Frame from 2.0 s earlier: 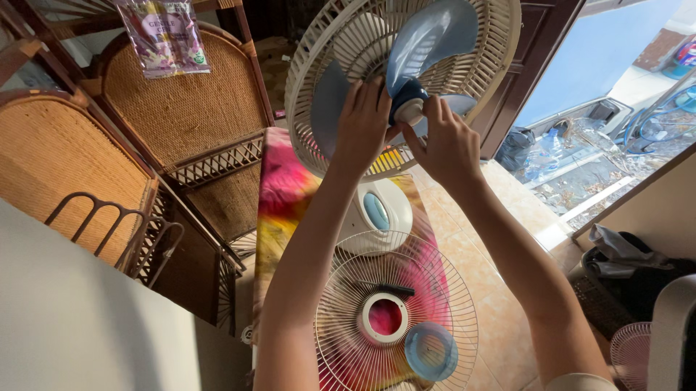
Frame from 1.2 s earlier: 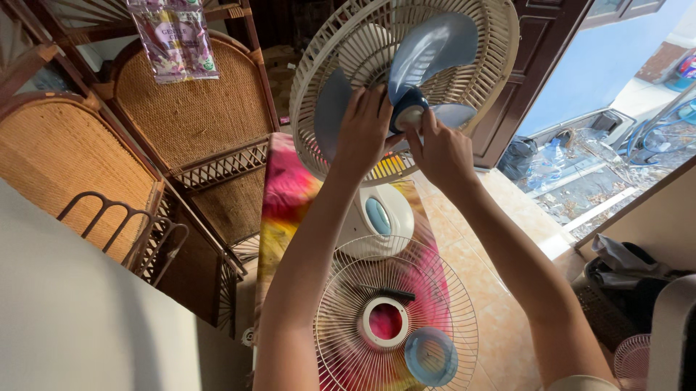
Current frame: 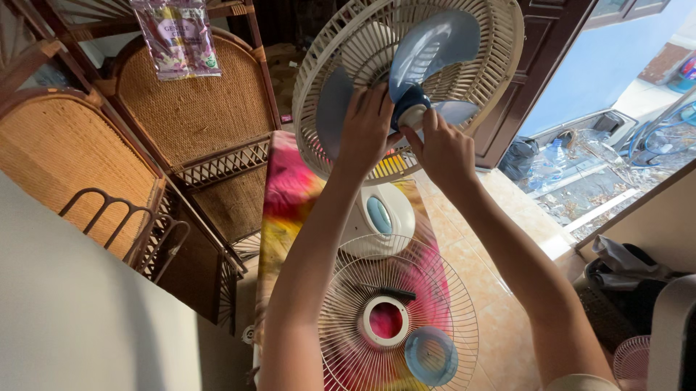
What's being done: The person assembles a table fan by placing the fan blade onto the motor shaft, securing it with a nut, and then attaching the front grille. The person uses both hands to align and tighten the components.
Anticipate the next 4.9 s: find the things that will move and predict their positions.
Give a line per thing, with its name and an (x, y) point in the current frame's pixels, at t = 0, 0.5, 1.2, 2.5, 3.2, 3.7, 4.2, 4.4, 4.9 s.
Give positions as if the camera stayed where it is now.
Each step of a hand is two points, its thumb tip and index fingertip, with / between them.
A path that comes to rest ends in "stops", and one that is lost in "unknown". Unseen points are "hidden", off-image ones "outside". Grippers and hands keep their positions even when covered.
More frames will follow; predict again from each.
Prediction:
white plastic blade nut: (412, 116) (410, 117) hidden hidden hidden outside stops
blue fan blade: (409, 103) (408, 104) (408, 106) hidden hidden hidden hidden (381, 191) (381, 191)
left hand: (402, 136)/(395, 87) (404, 139)/(393, 88) (401, 136)/(390, 83) (589, 338)/(598, 299) outside/(503, 385) outside outside outside outside
right hand: (405, 127)/(427, 123) (405, 132)/(427, 114) (448, 154)/(457, 138) outside (514, 351)/(497, 363) (467, 374)/(461, 374) (436, 388)/(426, 364) (433, 390)/(418, 368) outside

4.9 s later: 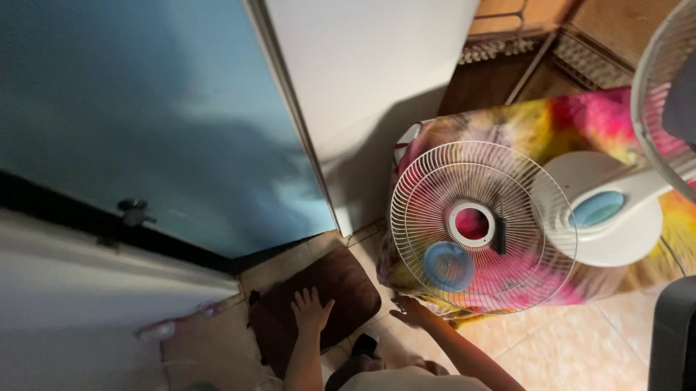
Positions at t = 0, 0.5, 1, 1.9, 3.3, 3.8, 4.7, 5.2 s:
white plastic blade nut: outside outside outside outside outside outside outside (222, 130)
left hand: (338, 296)/(314, 281) (304, 346)/(274, 354) outside (318, 377)/outside (136, 330)/(118, 328) (84, 280)/(51, 274) (192, 160)/(188, 149) (306, 129)/(307, 113)
right hand: (382, 309)/(385, 293) (350, 322)/(347, 304) (333, 345)/(307, 336) (320, 347)/(297, 358) (135, 328)/(121, 316) (86, 269)/(74, 253) (182, 176)/(175, 148) (324, 166)/(335, 142)

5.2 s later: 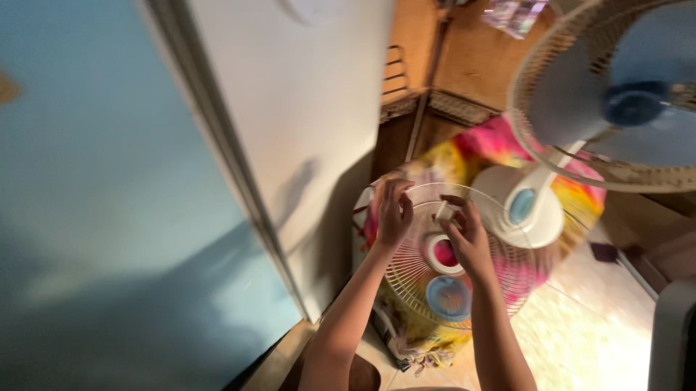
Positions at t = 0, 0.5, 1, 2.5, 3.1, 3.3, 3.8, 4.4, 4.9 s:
white plastic blade nut: (444, 212) (564, 209) (628, 176) (631, 106) (634, 107) (632, 106) (637, 108) (629, 107) (635, 114)
left hand: (405, 196)/(410, 182) (486, 163)/(492, 145) (554, 111)/(546, 87) (612, 130)/(617, 88) (608, 122)/(611, 83) (609, 121)/(632, 96) (610, 119)/(636, 95) (611, 119)/(636, 98) (620, 123)/(643, 102)
right hand: (444, 222)/(446, 198) (556, 216)/(576, 199) (613, 160)/(652, 148) (615, 119)/(634, 106) (624, 127)/(631, 109) (618, 122)/(642, 109) (619, 119)/(648, 113) stops

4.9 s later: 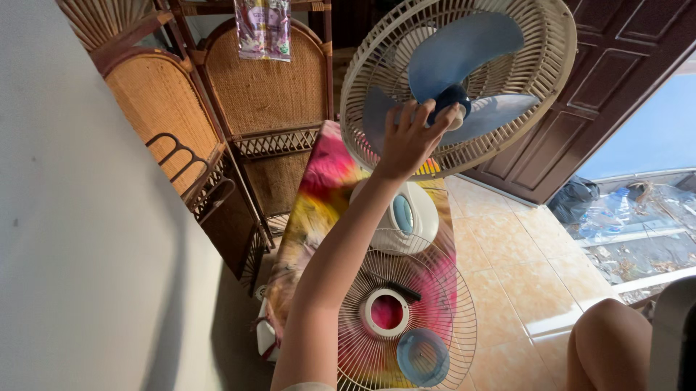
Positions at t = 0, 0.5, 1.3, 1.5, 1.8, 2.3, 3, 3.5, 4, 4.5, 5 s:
left hand: (444, 124)/(456, 105) (444, 122)/(456, 103) (441, 119)/(445, 95) (438, 117)/(451, 98) (441, 119)/(445, 90) (432, 125)/(433, 72) (432, 123)/(431, 74) (430, 123)/(428, 74) (430, 122)/(428, 73) (433, 122)/(429, 72) (432, 124)/(422, 90)

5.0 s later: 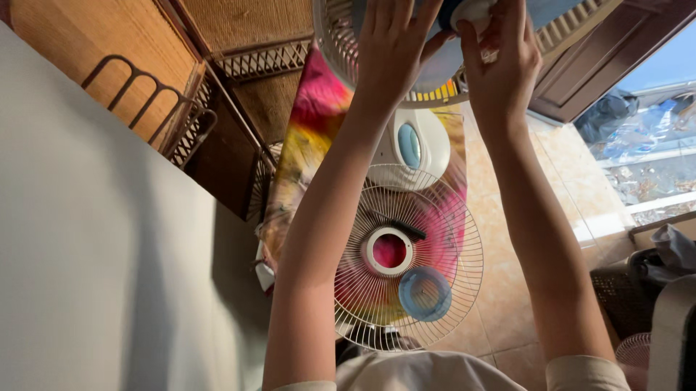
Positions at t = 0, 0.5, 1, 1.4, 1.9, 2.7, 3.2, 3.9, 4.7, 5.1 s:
blue fan blade: (461, 7) (457, 11) outside outside outside outside outside outside stops
left hand: (450, 33)/outside (449, 36)/outside (447, 36)/outside (452, 30)/outside (449, 27)/outside (450, 31)/outside (446, 32)/outside (386, 2)/outside (372, 10)/outside (368, 11)/outside
right hand: (461, 24)/outside (466, 26)/(481, 12) (456, 40)/(473, 22) (462, 28)/(477, 6) (461, 20)/(494, 5) (459, 27)/(495, 9) (460, 17)/(483, 5) (461, 28)/(484, 9) (467, 18)/(483, 3) (466, 17)/(487, 5)

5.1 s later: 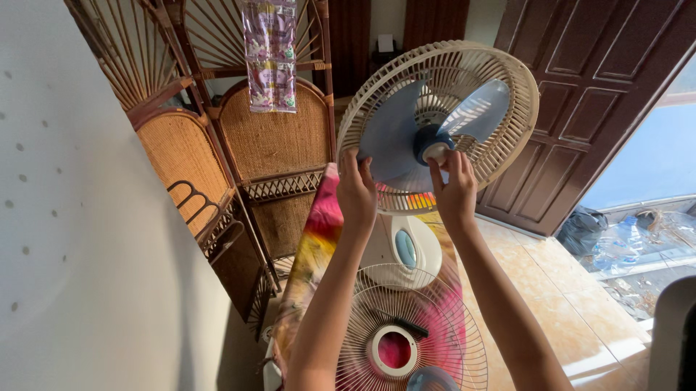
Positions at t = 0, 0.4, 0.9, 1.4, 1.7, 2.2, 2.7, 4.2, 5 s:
left hand: (368, 157)/(360, 149) (368, 157)/(359, 149) (368, 158)/(359, 149) (368, 161)/(361, 149) (399, 189)/(383, 168) (431, 165)/(428, 130) stops

